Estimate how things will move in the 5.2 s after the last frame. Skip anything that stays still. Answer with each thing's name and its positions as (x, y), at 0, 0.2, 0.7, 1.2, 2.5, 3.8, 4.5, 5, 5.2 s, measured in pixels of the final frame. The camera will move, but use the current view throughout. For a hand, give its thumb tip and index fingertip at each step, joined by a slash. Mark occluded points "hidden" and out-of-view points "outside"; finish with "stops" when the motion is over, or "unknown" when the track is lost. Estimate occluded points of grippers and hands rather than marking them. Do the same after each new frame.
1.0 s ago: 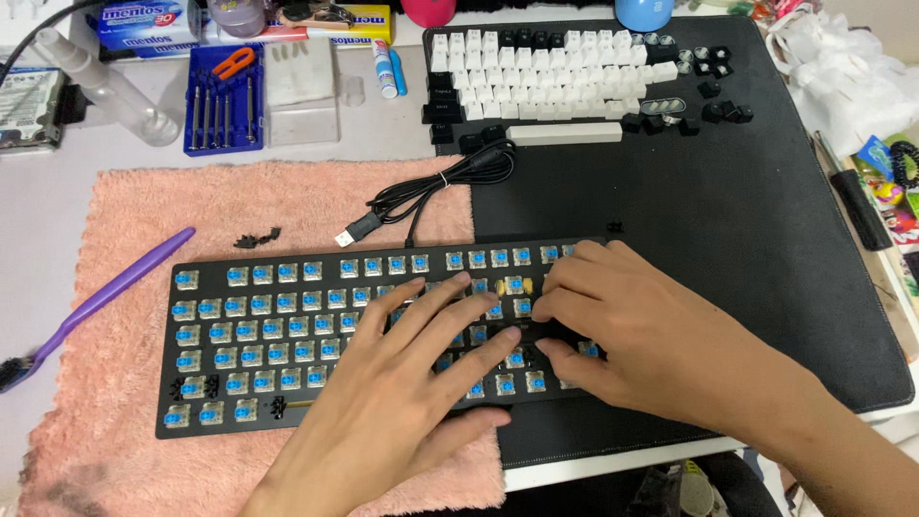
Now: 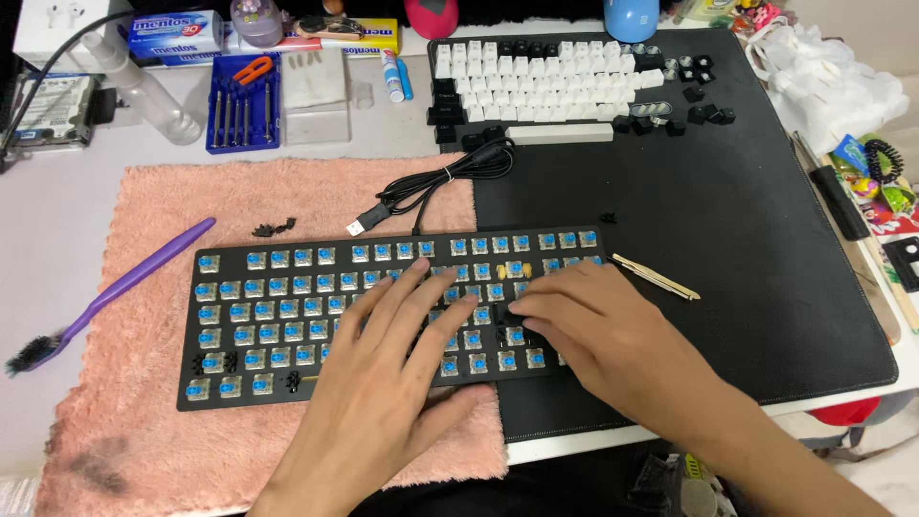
long black keycap: (507, 314) (505, 319) (506, 315) (506, 321) (674, 202) (661, 224) stops
small black stabilizer clip: hidden hidden hidden hidden (538, 312) (523, 286) (511, 328) (511, 336) (511, 336)
left hand: (489, 389)/(474, 298) (490, 388)/(477, 305) (489, 385)/(488, 321) (489, 384)/(485, 323) (509, 387)/(498, 301) (517, 290)/(524, 278) (493, 346)/(503, 323) (513, 358)/(515, 301) (513, 361)/(514, 305)
right hand: (535, 326)/(516, 309) (534, 317)/(510, 317) (532, 327)/(533, 317) (553, 319)/(559, 319) (684, 220)/(688, 198) (613, 316)/(610, 305) (505, 352)/(534, 306) (532, 352)/(527, 326) (530, 350)/(526, 329)

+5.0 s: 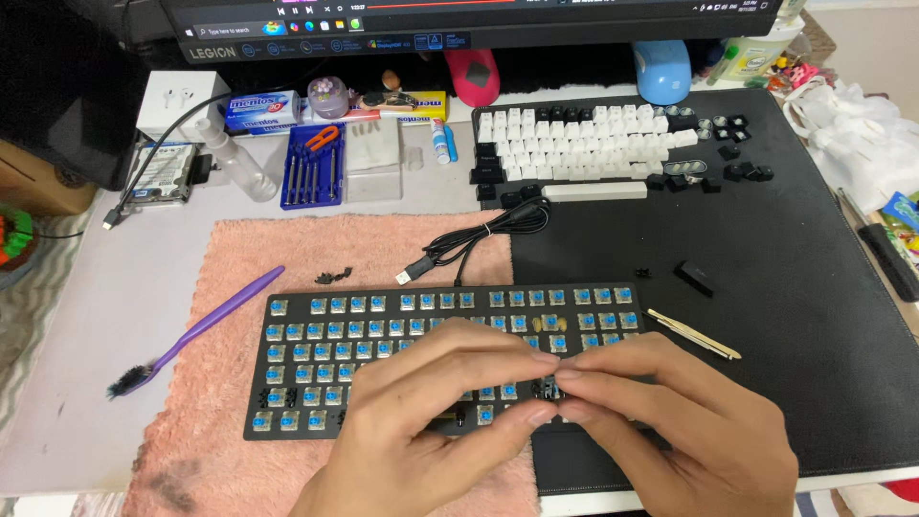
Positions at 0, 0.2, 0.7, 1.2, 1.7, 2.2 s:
small black stabilizer clip: (547, 388) (547, 387) (554, 378) (562, 387) (560, 387) (553, 370)
left hand: (548, 408)/(550, 358) (548, 411)/(549, 361) (546, 395)/(547, 361) (555, 405)/(548, 380) (556, 407)/(556, 372) (559, 400)/(548, 364)
right hand: (566, 402)/(562, 378) (565, 400)/(561, 381) (559, 407)/(572, 379) (577, 388)/(573, 372) (577, 387)/(577, 383) (581, 378)/(573, 364)

